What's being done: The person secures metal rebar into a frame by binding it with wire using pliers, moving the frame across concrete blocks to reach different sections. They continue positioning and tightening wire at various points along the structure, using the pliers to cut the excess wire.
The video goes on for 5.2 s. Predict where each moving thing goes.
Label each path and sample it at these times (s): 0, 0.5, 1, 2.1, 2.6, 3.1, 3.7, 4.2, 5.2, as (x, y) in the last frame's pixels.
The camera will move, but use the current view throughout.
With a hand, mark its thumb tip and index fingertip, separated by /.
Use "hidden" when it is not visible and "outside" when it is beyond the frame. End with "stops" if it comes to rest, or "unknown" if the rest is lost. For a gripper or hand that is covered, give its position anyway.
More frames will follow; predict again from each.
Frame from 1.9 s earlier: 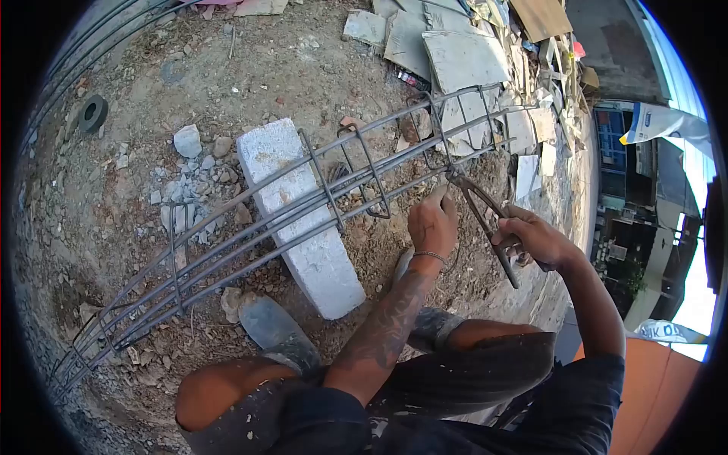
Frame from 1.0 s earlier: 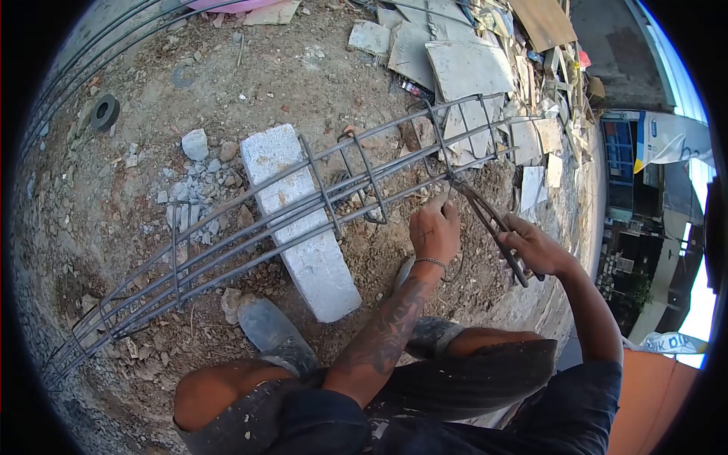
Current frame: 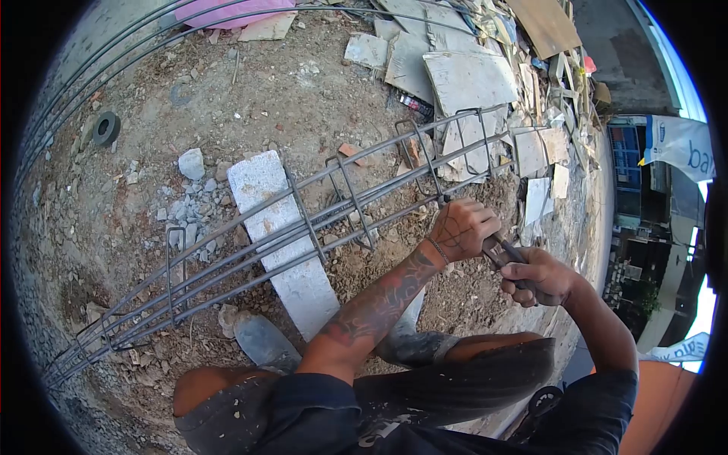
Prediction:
long metal pliers: (489, 242) (490, 246) (472, 219) (437, 212) (448, 241) (456, 246) (464, 245) (476, 236) (450, 258)
long rebar frame with stirrups: (289, 232) (289, 232) (289, 232) (266, 218) (278, 220) (279, 226) (274, 229) (251, 244) (275, 213)
small loop of thin tie wire: (478, 216) (504, 230) hidden hidden hidden hidden (491, 242) (474, 245) (443, 250)
left hand: (500, 234)/(489, 229) (492, 245)/(494, 241) (519, 316)/(539, 278) (427, 137)/(420, 101) (471, 257)/(469, 252) (468, 261)/(462, 257) (485, 265)/(473, 260) (490, 263)/(486, 260) (458, 246)/(454, 251)
right hand: (511, 261)/(504, 268) (515, 269)/(512, 266) (509, 263)/(512, 259) (476, 239)/(478, 230) (472, 287)/(483, 272) (475, 281)/(485, 277) (478, 289)/(484, 288) (503, 287)/(509, 279) (477, 278)/(467, 278)

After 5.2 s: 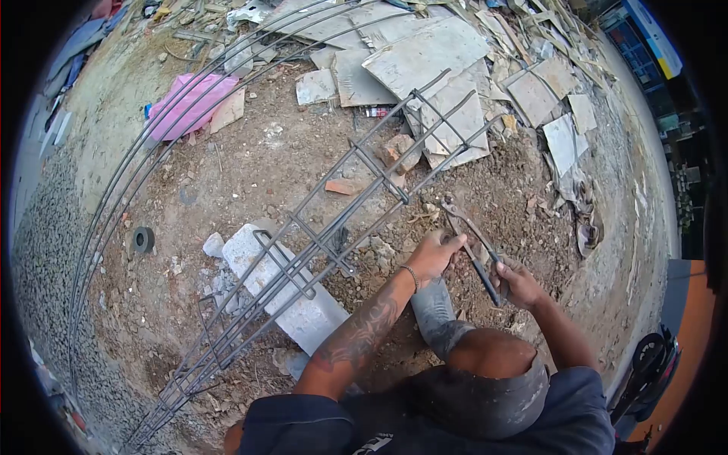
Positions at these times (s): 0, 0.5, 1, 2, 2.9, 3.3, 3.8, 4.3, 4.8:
long rebar frame with stirrups: (290, 273) (290, 273) (290, 273) (284, 267) (233, 333) (222, 343) (209, 356) (203, 355) (202, 356)
left hand: (462, 238)/(462, 245) (456, 219)/(465, 228) (456, 198)/(448, 186) (344, 170)/(335, 161) (260, 347)/(242, 339) (255, 347)/(243, 341) (209, 387)/(204, 387) (181, 388)/(178, 391) (184, 406)/(184, 403)
right hand: (501, 263)/(491, 266) (492, 228)/(490, 217) (500, 157)/(489, 167) (408, 194)/(413, 175) (249, 276)/(246, 262) (240, 290)/(241, 280) (210, 319)/(199, 314) (220, 328)/(213, 335) (207, 308)/(194, 311)

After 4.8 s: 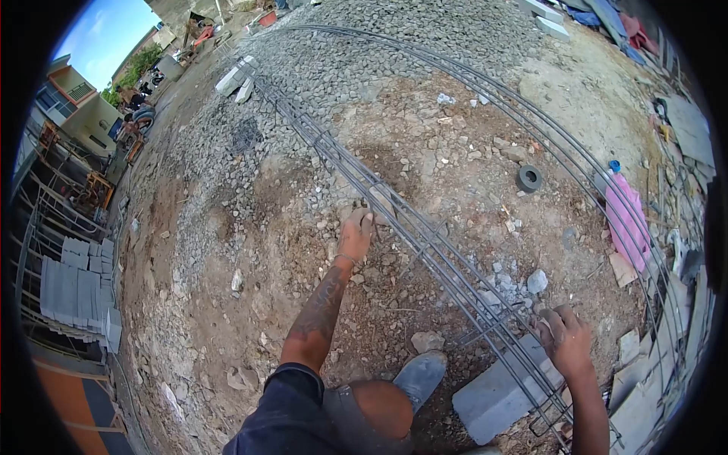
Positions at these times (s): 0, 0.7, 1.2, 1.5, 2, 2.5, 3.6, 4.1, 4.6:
long rebar frame with stirrups: (415, 237) (413, 231) (374, 193) (375, 185) (389, 206) (385, 207) (470, 321) (571, 402) (561, 388)
left hand: (371, 215)/(372, 213) (375, 184)/(374, 184) (320, 158)/(314, 151) (311, 135)/(310, 133) (343, 139)/(338, 135) (358, 179)/(363, 187) (390, 157)/(379, 151) (606, 404)/(610, 393) (606, 385)/(602, 378)
right hand: (543, 327)/(545, 315) (515, 312)/(521, 299) (506, 297)/(511, 283) (509, 296)/(514, 281) (497, 299)/(502, 289) (472, 272)/(476, 263) (671, 316)/(668, 306) (618, 451)/(618, 445) (600, 446)/(599, 442)

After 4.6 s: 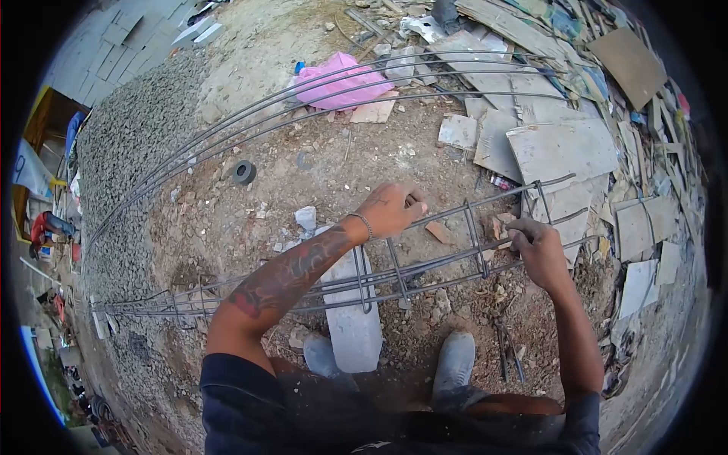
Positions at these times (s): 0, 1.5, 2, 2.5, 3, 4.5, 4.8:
long rebar frame with stirrups: (336, 282) (136, 306) (153, 308) (149, 309) (123, 306) (126, 310) (128, 311)
left hand: (420, 204)/(413, 203) (125, 289)/(129, 293) (148, 300)/(150, 301) (145, 316)/(144, 315) (121, 296)/(121, 295) (118, 296)/(117, 297) (126, 307)/(127, 308)
right hand: (515, 232)/(511, 231) (145, 295)/(154, 302) (156, 300)/(161, 303) (159, 316)/(163, 317) (123, 301)/(128, 302) (119, 316)/(122, 318) (113, 311)/(118, 313)

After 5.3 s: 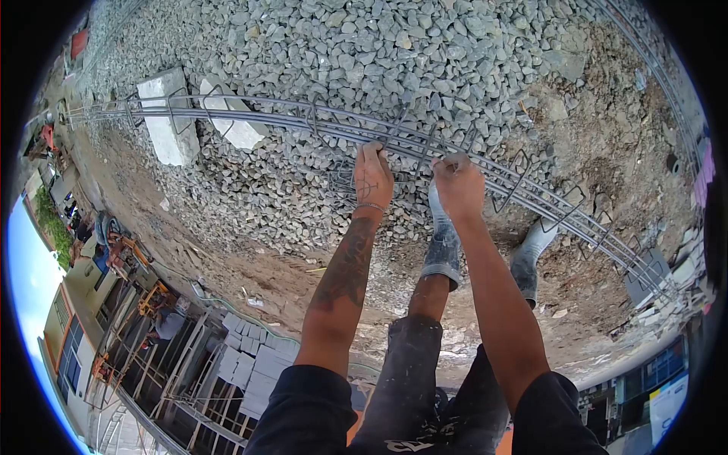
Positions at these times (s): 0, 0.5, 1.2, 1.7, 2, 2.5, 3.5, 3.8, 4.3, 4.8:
long rebar frame with stirrups: (427, 146) (411, 139) (382, 136) (402, 140) (405, 141) (333, 125) (332, 121) (336, 119) (303, 114) (291, 124)
left hand: (380, 149)/(379, 144) (381, 151)/(371, 145) (324, 144)/(314, 140) (298, 122)/(294, 125) (274, 95)/(270, 107) (308, 73)/(300, 75) (272, 132)/(272, 131) (279, 121)/(284, 126) (270, 118)/(276, 119) (258, 132)/(272, 138)
right hand: (437, 163)/(446, 167) (421, 146)/(436, 156) (435, 126)/(457, 138) (456, 132)/(472, 148) (469, 179)/(475, 190) (391, 151)/(404, 155) (327, 126)/(340, 133) (328, 125)/(343, 131) (353, 116)/(363, 105) (351, 112)/(361, 107)

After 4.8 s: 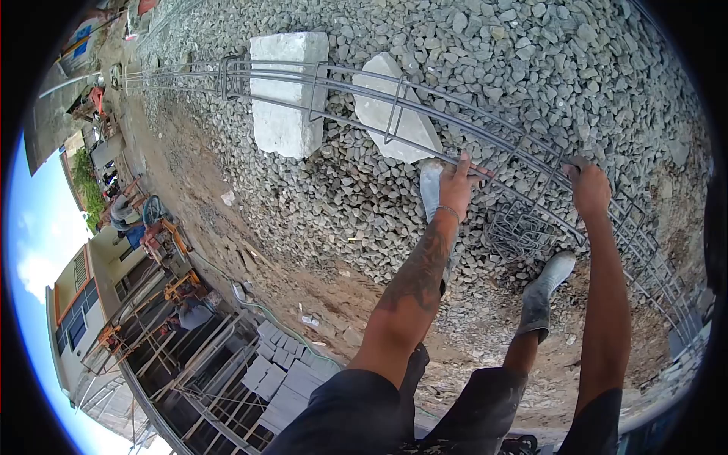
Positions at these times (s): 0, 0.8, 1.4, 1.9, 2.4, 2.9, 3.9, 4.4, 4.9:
long rebar frame with stirrups: (500, 154) (561, 187) (547, 174) (545, 174) (534, 172) (531, 163) (592, 208) (584, 205) (613, 229)
left hand: (462, 150)/(472, 163) (460, 152)/(459, 157) (497, 181)/(483, 172) (487, 187)/(479, 183) (486, 184)/(482, 180) (479, 180)/(474, 176) (488, 179)/(472, 173) (514, 177)/(502, 163) (597, 195)/(594, 181)
right hand: (567, 166)/(571, 162) (562, 165)/(572, 166) (564, 163)/(572, 166) (565, 165)/(571, 162) (513, 186)/(514, 177) (512, 188)/(514, 180) (536, 143)/(536, 136) (609, 297)/(609, 297) (621, 254)/(614, 249)

